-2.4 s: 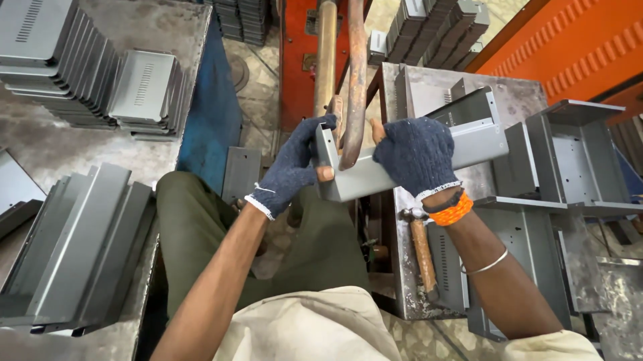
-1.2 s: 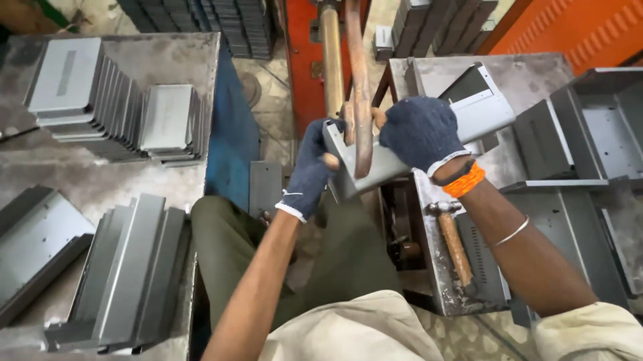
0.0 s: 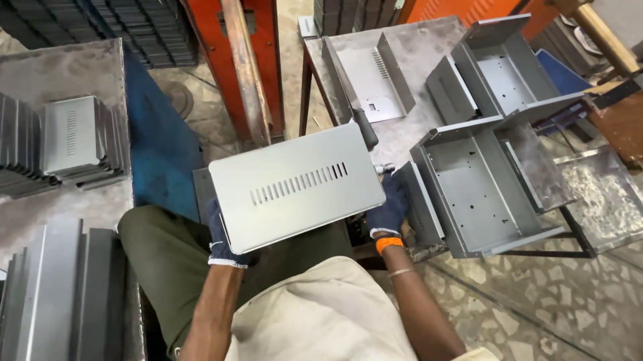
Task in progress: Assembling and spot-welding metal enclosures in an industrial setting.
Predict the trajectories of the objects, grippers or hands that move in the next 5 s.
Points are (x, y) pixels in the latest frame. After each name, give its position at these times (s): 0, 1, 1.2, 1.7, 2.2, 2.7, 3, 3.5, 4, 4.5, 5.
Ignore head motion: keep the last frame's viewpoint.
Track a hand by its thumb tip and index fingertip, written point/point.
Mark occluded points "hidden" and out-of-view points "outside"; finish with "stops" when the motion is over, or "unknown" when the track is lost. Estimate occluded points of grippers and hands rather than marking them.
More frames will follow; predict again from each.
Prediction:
grey metal enclosure with vented ends: (296, 189) (304, 182) (315, 177) (318, 170) (284, 188) (250, 201) (218, 188) (172, 131) (155, 98) (161, 102) (166, 115)
wooden-handled ball-peen hammer: (385, 172) (396, 223) (388, 225) (311, 264) (393, 243) (377, 199) (380, 186) stops
left hand: (226, 196)/(239, 208) (256, 201)/(256, 205) (257, 195)/(264, 202) (265, 177)/(268, 193) (255, 166)/(254, 203) (249, 172)/(250, 203) (248, 166)/(242, 187) (228, 118)/(218, 135) (219, 93)/(210, 112) (222, 97)/(208, 106) (221, 103)/(212, 123)
right hand: (373, 191)/(385, 180) (390, 218)/(393, 214) (388, 201)/(377, 223) (293, 248)/(309, 250) (382, 229)/(381, 211) (368, 199)/(377, 194) (379, 191)/(377, 176) (278, 160)/(285, 107) (271, 146)/(276, 99) (273, 147)/(276, 105) (278, 156)/(278, 111)

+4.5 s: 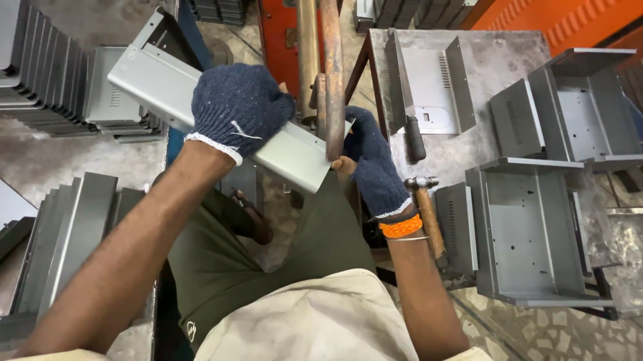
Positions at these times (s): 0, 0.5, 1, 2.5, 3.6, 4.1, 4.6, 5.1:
grey metal enclosure with vented ends: (226, 108) (229, 124) (239, 94) (612, 259) (615, 226) (562, 211) stops
grey metal enclosure body with holes: (72, 246) (72, 246) (72, 246) (72, 246) (72, 246) (72, 246) (77, 250) (104, 146)
left hand: (281, 93)/(263, 98) (279, 99)/(264, 118) (291, 77)/(279, 82) (562, 346)/(591, 319) (519, 254)/(503, 238) (413, 180)/(410, 178) (89, 219)/(62, 182) (193, 169)/(194, 145)
right hand: (328, 164)/(338, 114) (330, 172)/(339, 119) (371, 109)/(354, 97) outside (533, 215)/(544, 213) (431, 176)/(445, 167) (237, 196)/(243, 185) (178, 178)/(144, 109)

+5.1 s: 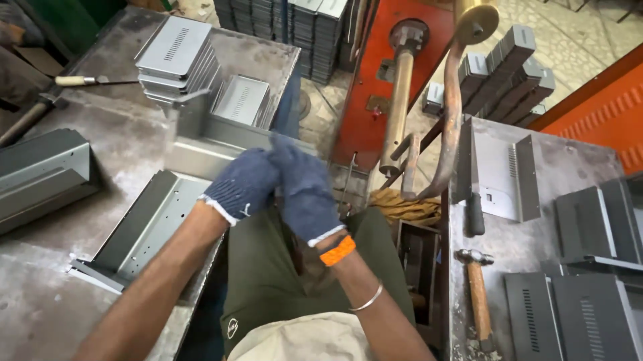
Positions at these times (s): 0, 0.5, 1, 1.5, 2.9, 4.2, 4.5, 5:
grey metal enclosure body with holes: (226, 150) (276, 158) (321, 130) (332, 108) (465, 193) (465, 173) (474, 157) (476, 155)
small vented metal end panel: (241, 100) (241, 100) (241, 91) (252, 121) (329, 210) (381, 190) (389, 170) (392, 162)
left hand: (280, 187)/(288, 169) (282, 178)/(312, 149) (259, 113)/(255, 105) (239, 132)/(247, 132) (321, 210)/(345, 211) (402, 246)/(367, 175) (403, 232)/(375, 150) (402, 217)/(375, 146)
right hand: (279, 190)/(279, 132) (305, 207)/(320, 169) (313, 164)/(343, 159) (315, 146)/(346, 146) (450, 236)/(446, 218) (439, 224)/(434, 208) (447, 193)/(445, 184) (446, 185)/(447, 185)

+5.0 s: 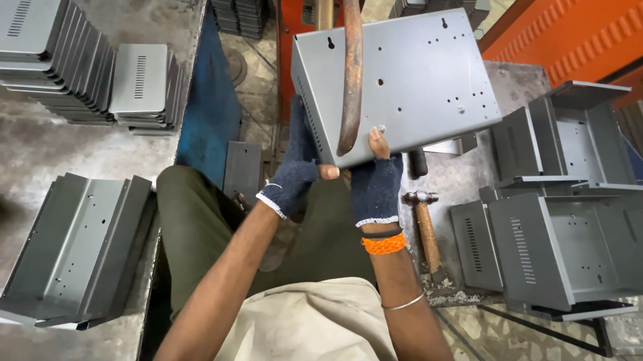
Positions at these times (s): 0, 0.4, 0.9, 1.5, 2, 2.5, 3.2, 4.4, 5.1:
grey metal enclosure body with holes: (396, 86) (398, 88) (381, 102) (393, 98) (392, 95) (398, 95) (399, 80) (341, 81) (360, 108)
small vented metal end panel: (309, 112) (311, 117) (320, 173) (366, 179) (369, 179) (368, 182) (389, 172) (317, 166) (332, 169)
left hand: (335, 172)/(293, 97) (338, 181)/(294, 100) (276, 127)/(256, 93) (308, 124)/(325, 111) (314, 132)/(330, 115) (314, 128)/(329, 118) (347, 153)/(338, 120) (271, 150)/(255, 118) (328, 158)/(302, 122)
right hand: (374, 127)/(377, 127) (375, 144)/(376, 136) (391, 160)/(383, 149) (435, 152)/(422, 145) (438, 147)/(433, 137) (429, 149)/(420, 131) (449, 126)/(440, 120) (382, 130)/(369, 127) (393, 141)/(397, 131)

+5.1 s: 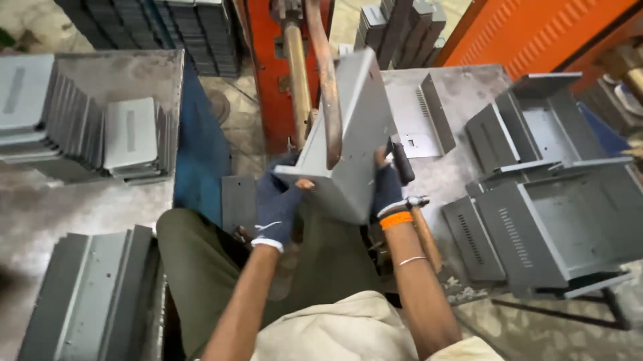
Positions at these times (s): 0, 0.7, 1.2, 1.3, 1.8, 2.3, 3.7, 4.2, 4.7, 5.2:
wooden-handled ball-peen hammer: (424, 233) (423, 220) (370, 256) (372, 259) (383, 242) (394, 241) (424, 225) stops
grey metal enclosure body with holes: (344, 135) (335, 156) (334, 155) (338, 153) (339, 153) (336, 151) (394, 158) (392, 157) (385, 137) (391, 163)
small vented metal end panel: (327, 196) (312, 210) (311, 214) (314, 213) (317, 215) (309, 207) (314, 177) (314, 186) (310, 169) (307, 188)
left hand: (320, 186)/(291, 156) (320, 207)/(294, 188) (325, 207)/(297, 193) (326, 205)/(298, 192) (328, 205)/(299, 194) (314, 195)/(273, 171) (329, 187)/(312, 139) (326, 189)/(313, 145) (318, 160)/(304, 121) (264, 144)/(300, 131)
right hand: (381, 161)/(384, 150) (415, 219)/(423, 223) (365, 244)/(364, 228) (362, 247)/(364, 231) (383, 232)/(370, 233) (390, 220)/(395, 217) (364, 129)/(385, 148) (364, 144)/(377, 151) (358, 120)/(371, 130) (359, 143)/(378, 163)

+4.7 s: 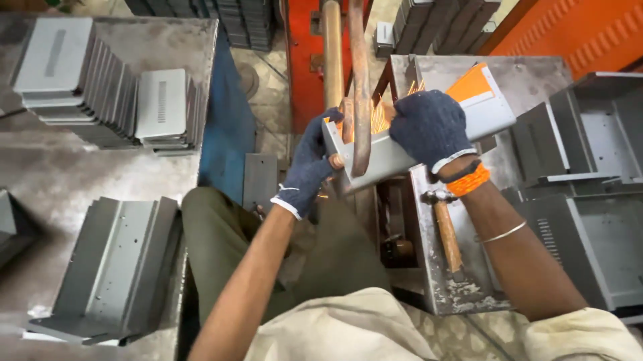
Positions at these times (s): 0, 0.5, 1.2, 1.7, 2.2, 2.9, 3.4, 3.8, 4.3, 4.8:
grey metal enclosure body with holes: (420, 130) (425, 162) (370, 220) (278, 121) (275, 117) (279, 123) (285, 116) (274, 128) (422, 294) outside
small vented metal end panel: (336, 158) (332, 179) (376, 218) (369, 162) (373, 161) (375, 162) (377, 147) (369, 164) (552, 324) outside
left hand: (346, 151)/(334, 107) (293, 131)/(330, 118) (310, 178)/(305, 210) (342, 134)/(323, 136) (349, 137)/(331, 133) (350, 140)/(333, 135) (355, 128)/(341, 120) (353, 134)/(332, 135) (517, 323)/(498, 325) (551, 324)/(510, 316)
right hand: (391, 109)/(403, 121) (393, 135)/(410, 158) (467, 201)/(431, 184) (358, 175)/(376, 122) (366, 173)/(381, 131) (361, 175)/(375, 135) (394, 136)/(386, 120) (398, 136)/(382, 130) (535, 239)/(525, 245) outside

